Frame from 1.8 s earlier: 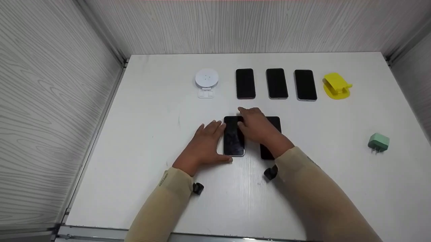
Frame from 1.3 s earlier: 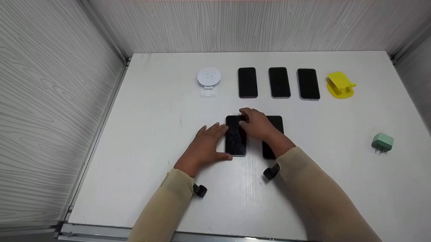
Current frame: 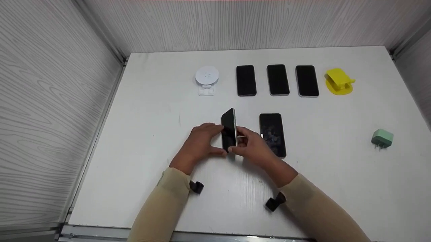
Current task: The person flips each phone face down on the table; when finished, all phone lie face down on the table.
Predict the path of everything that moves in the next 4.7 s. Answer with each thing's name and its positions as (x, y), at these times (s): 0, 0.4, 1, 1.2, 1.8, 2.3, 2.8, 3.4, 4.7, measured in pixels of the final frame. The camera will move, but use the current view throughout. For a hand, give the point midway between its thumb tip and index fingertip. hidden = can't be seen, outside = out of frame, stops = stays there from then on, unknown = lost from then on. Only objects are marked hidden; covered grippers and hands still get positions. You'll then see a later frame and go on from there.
mint green phone: (229, 130) (227, 131) (223, 130) (222, 131) (220, 134) (219, 134) (207, 134) (195, 134) (194, 134)
left hand: (222, 136) (224, 112) (219, 112) (217, 115) (210, 121) (207, 123) (197, 123) (185, 121) unknown
right hand: (227, 135) (224, 135) (222, 138) (220, 141) (220, 144) (220, 144) (210, 144) (198, 142) (262, 121)

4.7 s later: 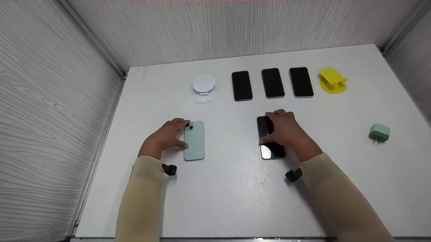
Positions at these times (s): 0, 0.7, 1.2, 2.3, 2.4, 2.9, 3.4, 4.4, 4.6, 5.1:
white phone with three lenses: (271, 138) (271, 138) (270, 137) (264, 132) (263, 132) (258, 133) (253, 135) (233, 139) (229, 139) (225, 139)
right hand: (260, 124) (262, 123) (261, 120) (269, 142) (268, 143) (261, 141) (255, 144) (236, 154) (233, 154) (228, 153)

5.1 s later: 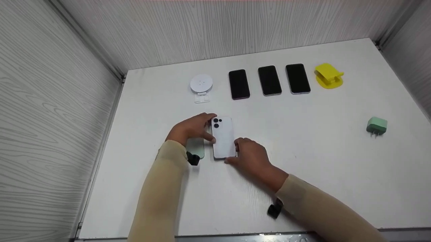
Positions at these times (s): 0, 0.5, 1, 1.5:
right hand: (227, 151) (227, 152) (227, 152) (234, 118)

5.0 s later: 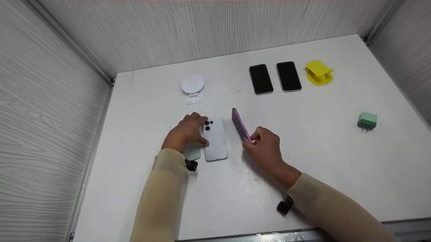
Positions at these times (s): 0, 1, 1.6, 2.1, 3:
pink phone: (241, 126) (241, 130) (242, 133) stops
left hand: (206, 128) (235, 111) (233, 117) (232, 122) (231, 124)
right hand: (246, 138) (242, 143) (242, 148) (245, 145) (246, 142)

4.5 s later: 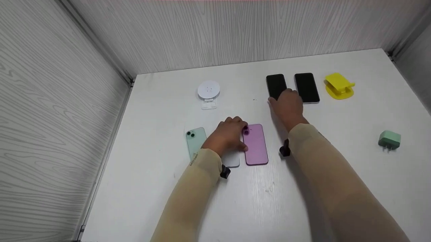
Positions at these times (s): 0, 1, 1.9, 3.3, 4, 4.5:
silver-white phone with two lenses: (277, 87) (279, 102) (282, 129) (282, 139) (282, 141) (286, 141)
left hand: (244, 134) (245, 133) (245, 133) (278, 117) (274, 124) (276, 125)
right hand: (276, 94) (281, 109) (285, 142) (282, 153) (282, 158) (289, 152)

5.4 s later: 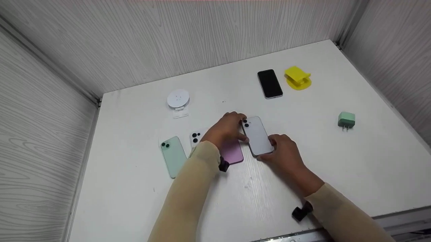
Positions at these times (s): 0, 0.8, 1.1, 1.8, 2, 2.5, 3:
pale blue phone: (270, 84) (270, 84) (270, 84) (268, 82) (269, 84) (271, 88) (272, 100)
right hand: (261, 145) (262, 137) (270, 98) (270, 88) (271, 91) (275, 94) (277, 107)

